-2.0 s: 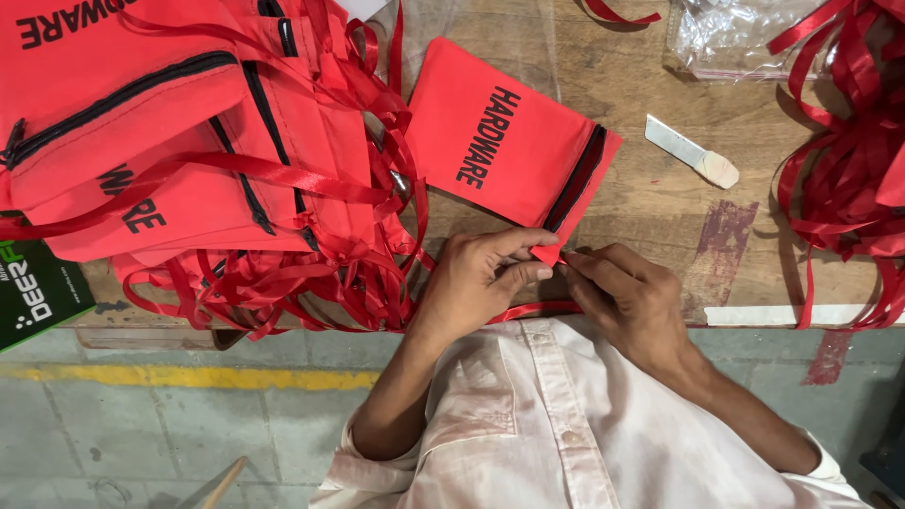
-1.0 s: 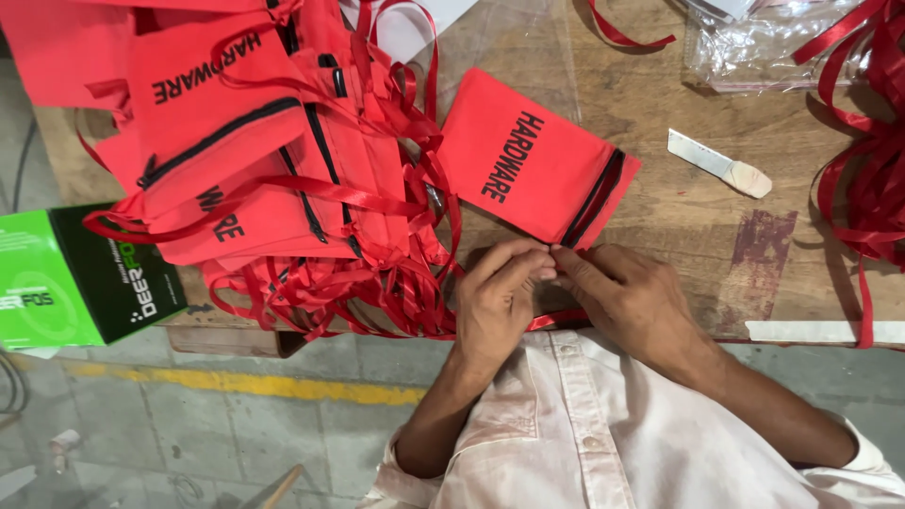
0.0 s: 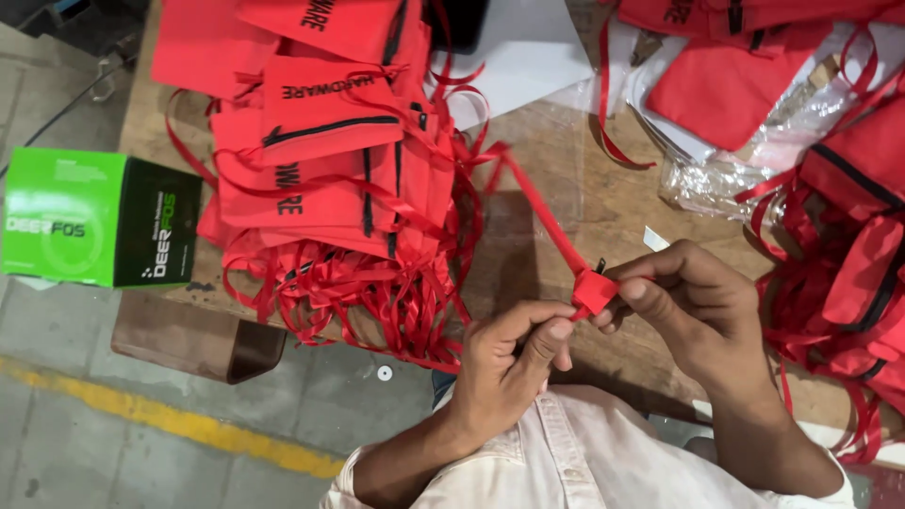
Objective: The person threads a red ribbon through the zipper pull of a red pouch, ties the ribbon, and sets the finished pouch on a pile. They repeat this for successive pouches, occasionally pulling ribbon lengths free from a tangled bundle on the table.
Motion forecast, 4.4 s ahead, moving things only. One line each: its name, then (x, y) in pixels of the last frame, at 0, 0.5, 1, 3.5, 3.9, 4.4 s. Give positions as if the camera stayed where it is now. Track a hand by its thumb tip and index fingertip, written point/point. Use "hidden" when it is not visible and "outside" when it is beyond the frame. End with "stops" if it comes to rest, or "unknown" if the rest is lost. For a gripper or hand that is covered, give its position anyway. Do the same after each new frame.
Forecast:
red zippered HARDWARE pouch: (549, 226) (584, 181) (548, 267) (617, 160) (510, 152) (546, 200)
red satin ribbon: (578, 314) (417, 357) (393, 376) hidden hidden hidden
left hand: (565, 328)/(571, 319) (549, 308)/(570, 292) (555, 325)/(566, 307) (542, 265)/(555, 247) (531, 243)/(538, 223) (543, 268)/(526, 238)
right hand: (633, 290)/(625, 284) (609, 305)/(610, 297) (611, 356)/(580, 341) (665, 104)/(661, 105) (612, 166)/(593, 161) (585, 192)/(576, 184)

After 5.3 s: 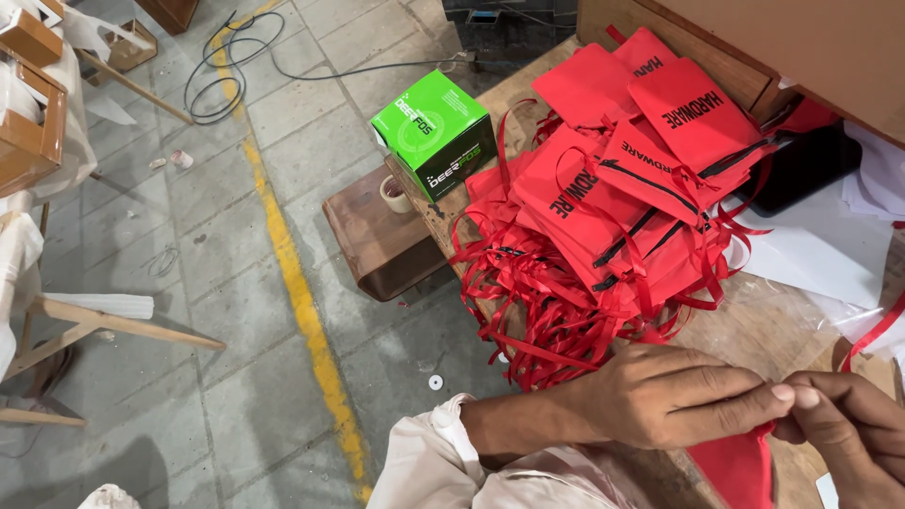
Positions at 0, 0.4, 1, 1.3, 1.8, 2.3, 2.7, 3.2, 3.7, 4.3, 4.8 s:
red zippered HARDWARE pouch: (735, 461) (714, 436) (728, 391) (734, 410) (714, 409) (708, 415) outside (860, 276) (816, 288) stops
red satin ribbon: hidden hidden hidden hidden (736, 381) (745, 423) (752, 415) (722, 423) (742, 436) (740, 389) (715, 386)
blade with taped handle: (829, 493) (829, 493) (829, 493) (829, 493) (829, 493) (829, 493) (829, 493) (829, 493) (827, 497) (729, 491) (683, 447)
left hand: (758, 415)/(793, 397) (768, 391)/(755, 366) (740, 368)/(751, 373) (736, 381)/(746, 379) (721, 357)/(730, 361) (735, 392)/(733, 385) (703, 419)/(706, 404) (610, 457)/(662, 476) (633, 454)/(683, 469) (675, 383)/(717, 385) (663, 348)/(705, 387)
right hand: (804, 392)/(783, 391) (752, 427)/(787, 373) (764, 395)/(797, 377) (766, 386)/(788, 381) (779, 428)/(767, 433) (717, 446)/(735, 396) outside (830, 352)/(845, 317) outside outside (686, 485)/(695, 475)

